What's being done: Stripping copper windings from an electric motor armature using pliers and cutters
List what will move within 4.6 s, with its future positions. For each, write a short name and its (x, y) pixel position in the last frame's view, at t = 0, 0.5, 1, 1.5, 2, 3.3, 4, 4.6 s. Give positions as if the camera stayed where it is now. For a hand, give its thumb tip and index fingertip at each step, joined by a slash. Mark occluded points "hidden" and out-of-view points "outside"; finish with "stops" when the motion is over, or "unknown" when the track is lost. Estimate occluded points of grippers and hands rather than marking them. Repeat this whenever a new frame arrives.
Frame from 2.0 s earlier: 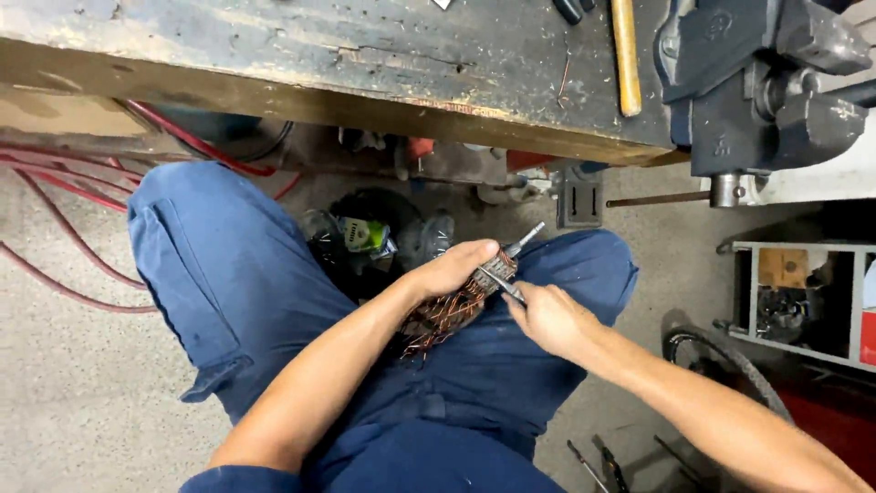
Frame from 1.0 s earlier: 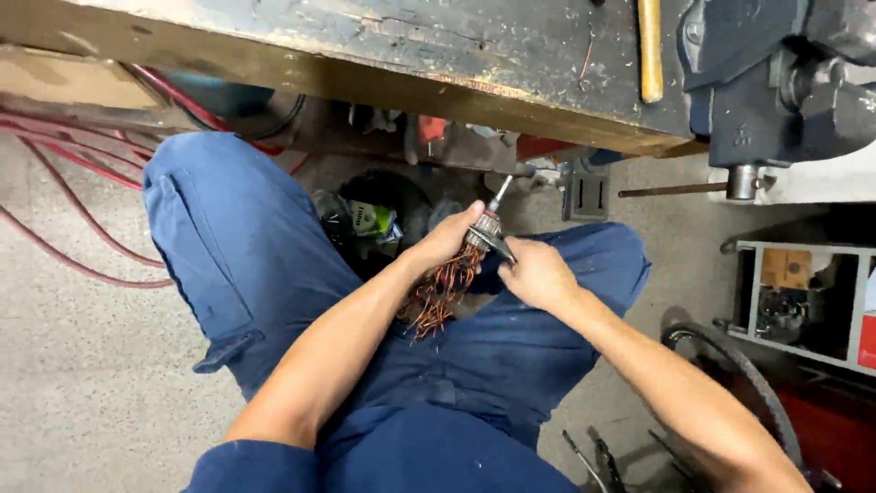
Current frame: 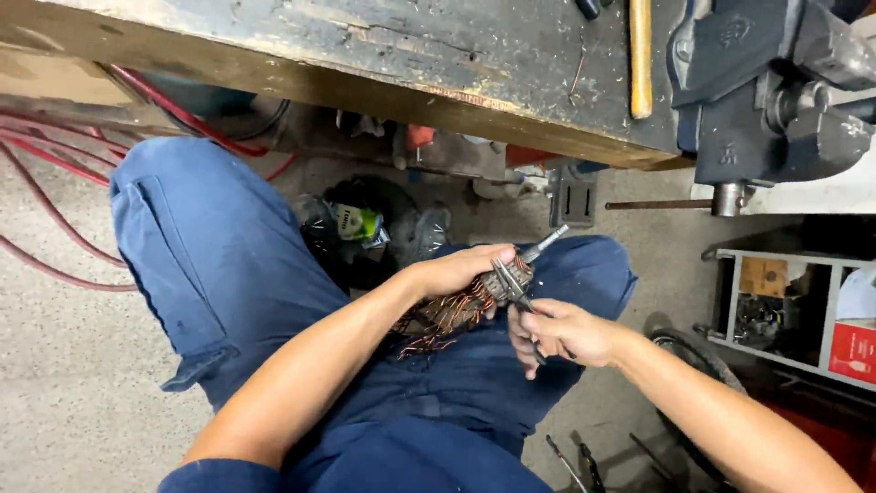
black-handled needle-nose pliers: (521, 300) (498, 286) (522, 300) (494, 291) (515, 311) (526, 319) (522, 354) (535, 318)
left hand: (512, 256)/(529, 257) (492, 237)/(500, 259) (517, 256)/(529, 265) (505, 249)/(514, 252) (514, 261)/(524, 270) (509, 240)/(513, 260) (507, 235)/(508, 267) (516, 251)/(527, 270)
right hand: (521, 316)/(520, 335) (494, 305)/(511, 300) (523, 314)/(500, 324) (496, 306)/(511, 303) (519, 325)/(510, 340) (523, 331)/(516, 352) (520, 368)/(500, 339) (531, 336)/(530, 346)

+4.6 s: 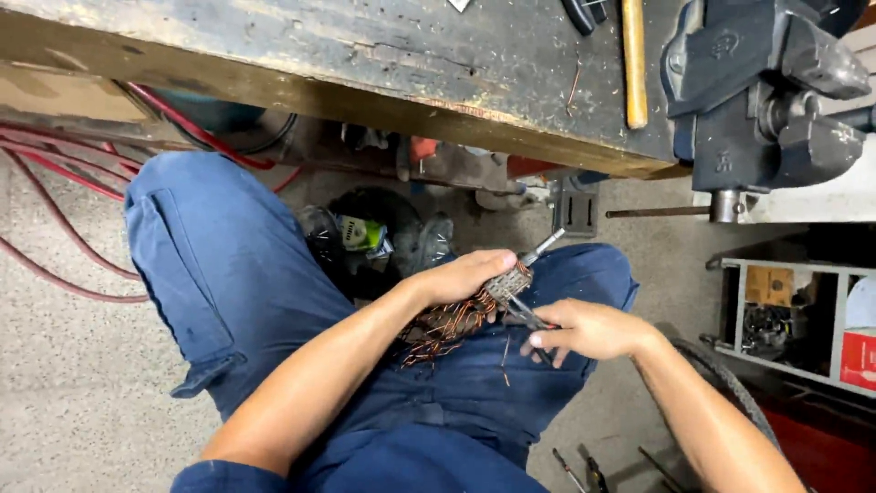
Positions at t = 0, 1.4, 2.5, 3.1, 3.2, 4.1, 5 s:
motor armature with copper windings: (469, 311) (462, 316) (456, 303) (458, 268) (465, 265) (454, 303) (453, 263)
black-handled needle-nose pliers: (532, 323) (502, 320) (491, 307) (515, 284) (527, 282) (482, 328) (489, 273)
left hand: (513, 258)/(524, 276) (507, 271)/(520, 278) (502, 246)/(511, 263) (439, 222)/(464, 215) (446, 217)/(467, 206) (449, 239)/(464, 230) (463, 273)/(468, 256)
right hand: (529, 341)/(528, 351) (493, 347)/(507, 328) (496, 319)/(498, 309) (505, 291)/(494, 286) (507, 294)/(485, 283) (475, 338)/(466, 305) (472, 275)/(472, 294)

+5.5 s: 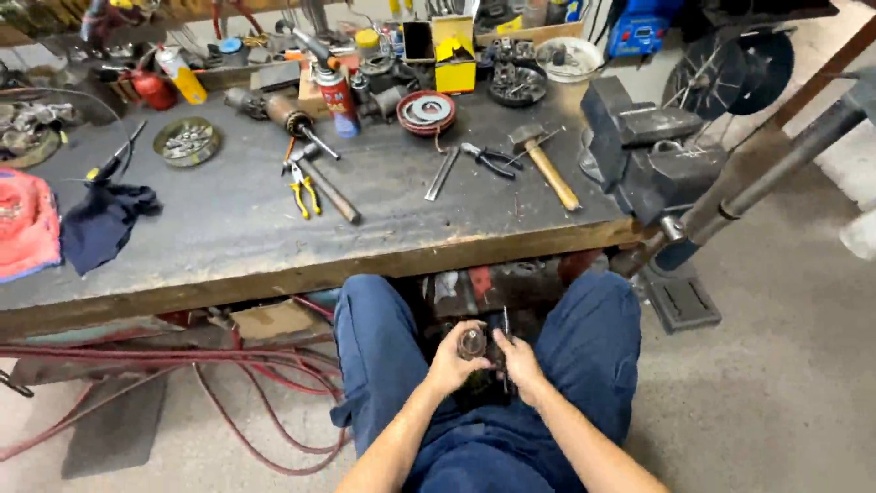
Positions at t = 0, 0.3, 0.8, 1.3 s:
motor armature with copper windings: (474, 346) (465, 348) (447, 312) (440, 250)
black-handled needle-nose pliers: (506, 336) (488, 335) (497, 323) (506, 256)
left hand: (497, 365)/(481, 331) (487, 370)/(473, 331) (457, 314)/(454, 303) (461, 246)/(448, 248)
right hand: (495, 333)/(493, 347) (476, 336)/(474, 343) (479, 325)/(482, 332) (493, 267)/(491, 251)

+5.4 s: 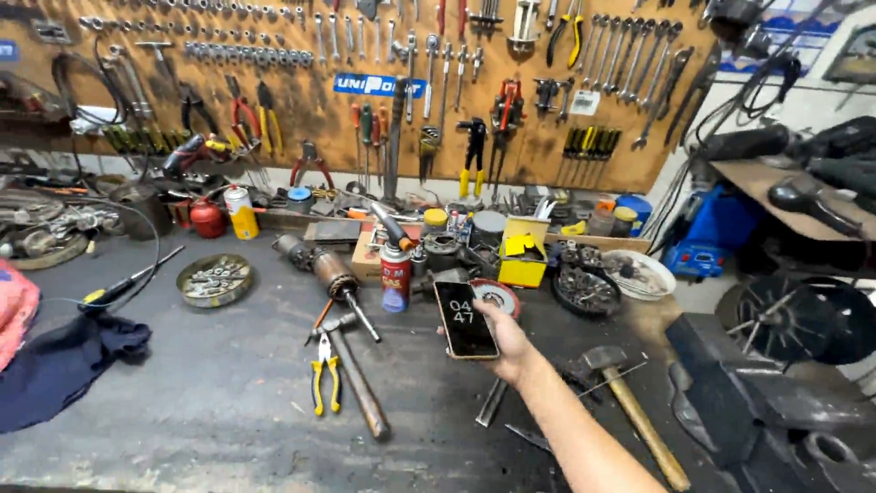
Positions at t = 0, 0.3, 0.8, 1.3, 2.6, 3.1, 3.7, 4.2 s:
smartphone in a tan case: (465, 320) (478, 407) outside outside outside outside outside outside
left hand: (634, 460)/(598, 426) (646, 485)/(621, 464) outside outside outside outside outside outside
right hand: (475, 298)/(450, 306) (485, 442)/(468, 391) outside/(462, 478) (521, 451)/(478, 473) outside/(457, 488) outside/(459, 487) outside/(461, 491) outside/(460, 472)

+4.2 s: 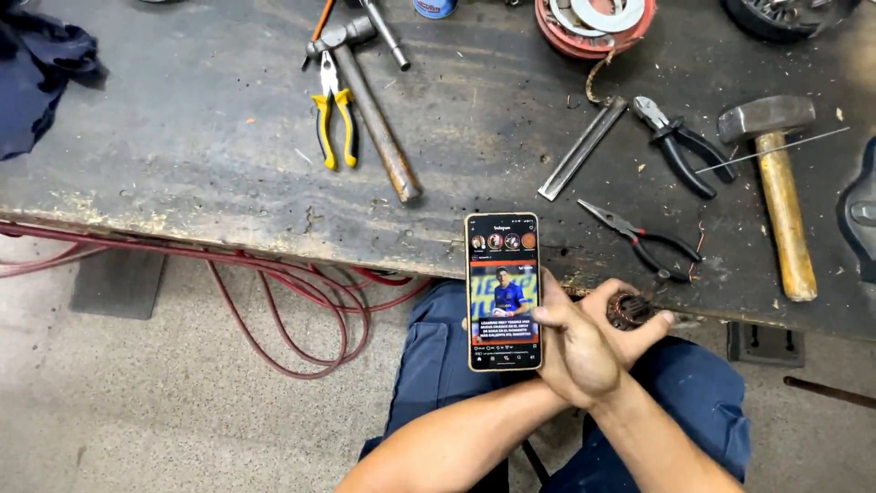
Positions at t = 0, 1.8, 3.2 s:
smartphone in a tan case: (502, 292) (520, 282) (517, 283)
left hand: (668, 322)/(633, 297) (560, 317)/(559, 276) (531, 326)/(531, 285)
right hand: (530, 308)/(508, 256) (547, 331)/(512, 257) (539, 319)/(516, 277)

